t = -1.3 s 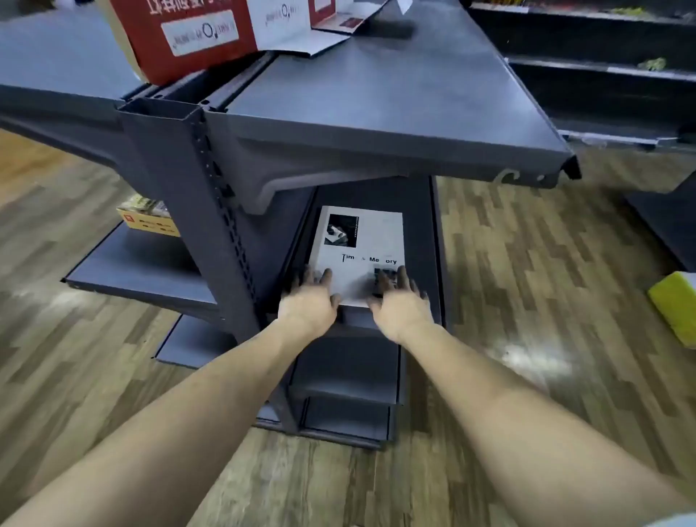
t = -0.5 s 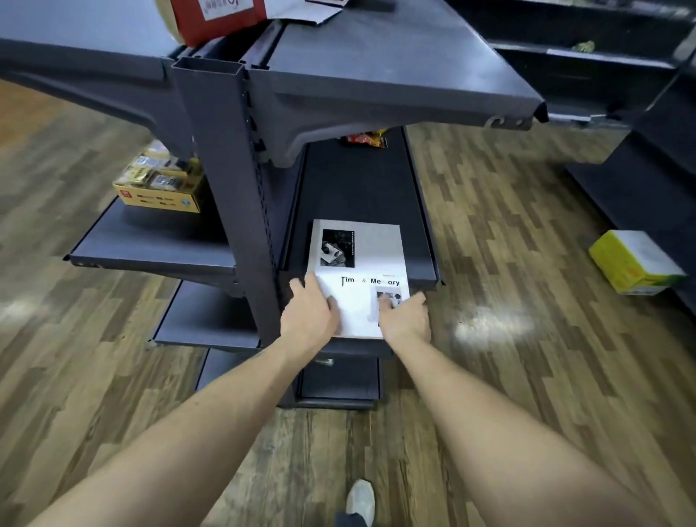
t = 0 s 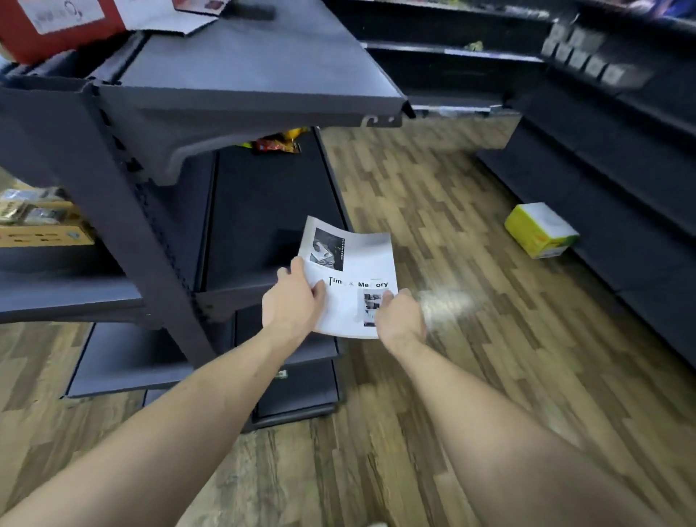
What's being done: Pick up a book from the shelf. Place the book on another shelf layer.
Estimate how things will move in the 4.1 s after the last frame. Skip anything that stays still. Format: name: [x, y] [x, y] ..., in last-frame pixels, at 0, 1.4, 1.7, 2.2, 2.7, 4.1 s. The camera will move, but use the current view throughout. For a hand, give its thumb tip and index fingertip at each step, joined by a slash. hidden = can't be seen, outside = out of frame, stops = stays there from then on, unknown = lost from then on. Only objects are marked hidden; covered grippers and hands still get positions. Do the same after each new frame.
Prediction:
white Time & Memory book with cream spine: [348, 280] [578, 249] [591, 238] [634, 224] [657, 198] outside
left hand: [316, 279]/[300, 267] [554, 234]/[543, 220] [569, 224]/[558, 213] [613, 212]/[604, 202] [633, 186]/[626, 184] outside
right hand: [393, 291]/[397, 301] [600, 267]/[604, 287] [614, 254]/[615, 272] [655, 238]/[654, 254] [690, 212]/[679, 225] outside

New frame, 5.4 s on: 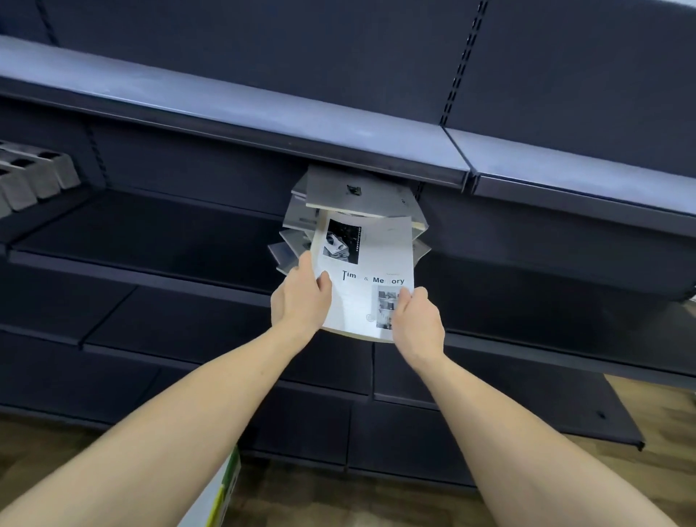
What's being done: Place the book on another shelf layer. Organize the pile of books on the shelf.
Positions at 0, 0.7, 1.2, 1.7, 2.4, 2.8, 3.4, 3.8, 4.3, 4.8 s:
white Time & Memory book with cream spine: [363, 275] [371, 287] [393, 286] [373, 236] [371, 217] [397, 220] [397, 226] [408, 232] [393, 246] [385, 260]
white Time & Memory book with blue spine: [361, 192] [361, 192] [361, 192] [361, 192] [321, 193] [332, 199] [323, 211] [323, 220] [307, 247] [339, 235]
left hand: [317, 271]/[309, 259] [326, 287]/[316, 271] [339, 285]/[334, 273] [325, 237]/[319, 226] [321, 204]/[309, 211] [332, 222]/[319, 224] [307, 219]/[305, 209] [306, 236]/[295, 215] [290, 271]/[278, 258] [284, 272]/[310, 238]
right hand: [408, 289]/[408, 307] [405, 300]/[408, 310] [436, 298]/[431, 312] [414, 242]/[407, 255] [404, 246]/[408, 238] [432, 248]/[439, 238] [436, 260]/[441, 245] [448, 262]/[455, 246] [435, 278]/[440, 260] [422, 293]/[426, 272]

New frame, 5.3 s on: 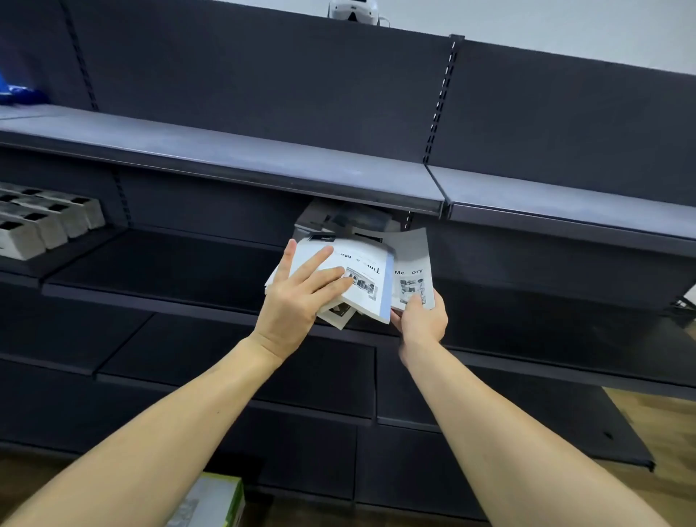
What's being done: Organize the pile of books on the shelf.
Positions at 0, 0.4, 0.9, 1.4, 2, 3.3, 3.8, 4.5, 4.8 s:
white Time & Memory book with cream spine: [407, 269] [408, 257] [409, 260] [415, 263] [383, 221] [392, 227] hidden hidden hidden
white Time & Memory book with blue spine: [343, 272] [345, 253] [351, 257] [357, 255] [361, 253] [366, 260] [370, 257] [377, 258] [398, 264]
left hand: [326, 274]/[340, 276] [329, 278]/[346, 270] [397, 304]/[390, 276] [396, 291]/[390, 264] [326, 282]/[374, 271] [350, 273]/[327, 259] [331, 246]/[329, 250] [345, 250]/[335, 258] [364, 254]/[354, 257]
right hand: [417, 299]/[423, 283] [415, 284]/[420, 272] [415, 285]/[418, 275] [419, 286]/[420, 273] [417, 292]/[418, 272] [402, 279]/[407, 277] [410, 277]/[403, 283] [408, 273]/[407, 272] [433, 278]/[429, 277]

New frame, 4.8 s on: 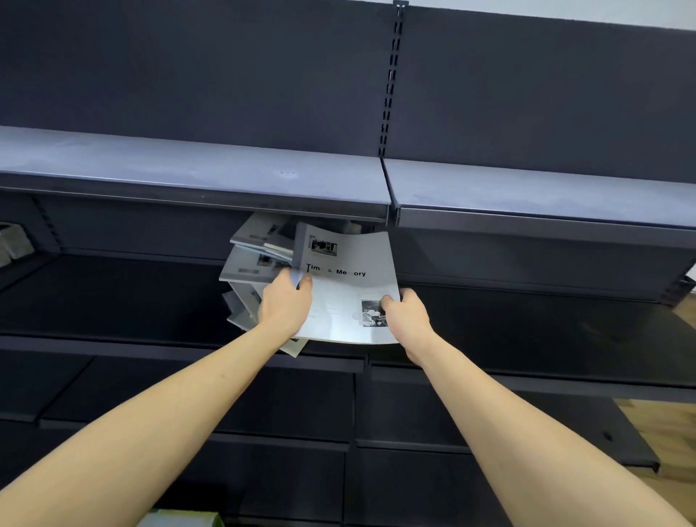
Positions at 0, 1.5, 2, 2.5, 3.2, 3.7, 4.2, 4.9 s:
white Time & Memory book with blue spine: [345, 284] [440, 316] [464, 327] [505, 334] [552, 334] [577, 337] [577, 336] [583, 335]
left hand: [305, 274]/[297, 278] [418, 303]/[404, 306] [458, 315]/[440, 316] [499, 314]/[483, 319] [553, 316]/[526, 314] [589, 324]/[564, 326] [616, 348]/[570, 319] [614, 374]/[577, 331]
right hand: [389, 296]/[387, 293] [485, 329]/[489, 321] [529, 337]/[522, 332] [574, 346]/[567, 337] [623, 344]/[613, 343] [649, 343]/[637, 344] [644, 340]/[638, 338] [646, 376]/[644, 341]

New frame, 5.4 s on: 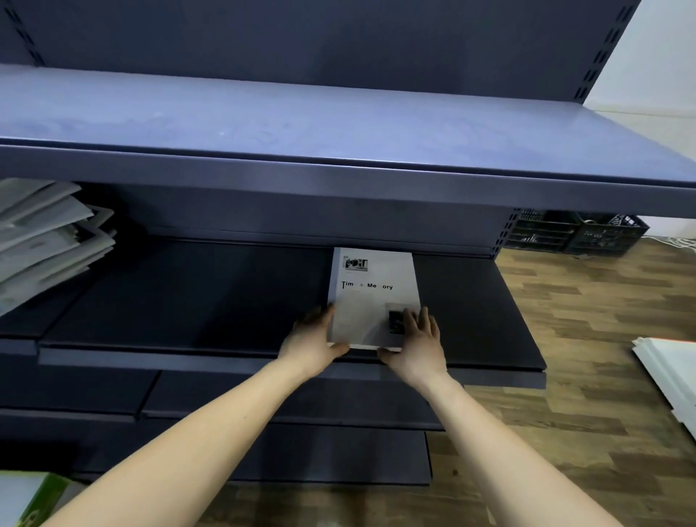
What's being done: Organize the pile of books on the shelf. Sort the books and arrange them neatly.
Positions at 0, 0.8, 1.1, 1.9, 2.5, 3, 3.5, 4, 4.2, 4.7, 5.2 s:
small book with blue sky painting cover: outside outside outside outside outside outside [4, 194] outside outside outside outside
left hand: [349, 345]/[332, 300] [171, 330]/[160, 305] [65, 335]/[46, 299] outside outside outside outside outside outside outside outside
right hand: [379, 349]/[409, 305] [202, 326]/[223, 293] [97, 328]/[128, 294] outside outside outside/[2, 207] outside/[15, 214] outside outside outside outside

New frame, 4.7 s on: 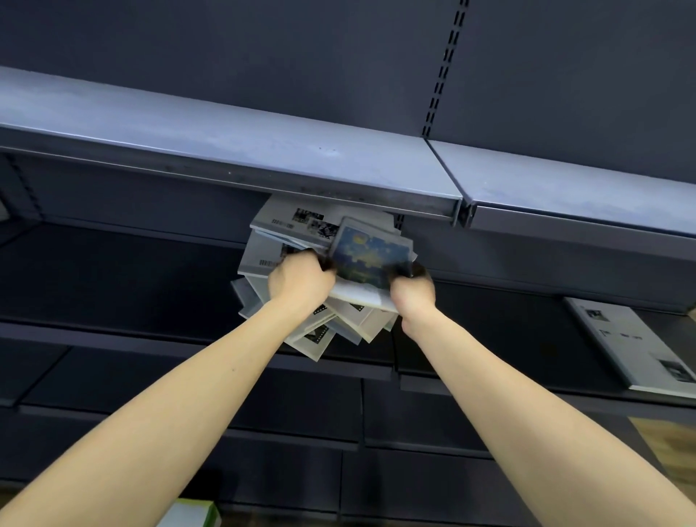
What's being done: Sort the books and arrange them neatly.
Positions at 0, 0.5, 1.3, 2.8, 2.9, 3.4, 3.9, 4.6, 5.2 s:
small book with blue sky painting cover: [369, 263] [368, 257] [464, 265] [509, 339] [506, 336] [487, 327] [488, 328] [496, 326] [496, 326]
left hand: [327, 265]/[324, 273] [342, 255]/[327, 277] [417, 272]/[411, 243] [477, 351]/[465, 329] [474, 348]/[460, 327] [459, 338]/[445, 322] [464, 337]/[451, 322] [470, 317]/[460, 282] [400, 289]/[392, 252]
right hand: [390, 272]/[398, 266] [397, 264]/[398, 258] [501, 272]/[499, 264] [538, 351]/[540, 338] [533, 346]/[534, 335] [509, 344]/[520, 335] [511, 343]/[527, 328] [483, 315]/[484, 299] [422, 287]/[422, 265]

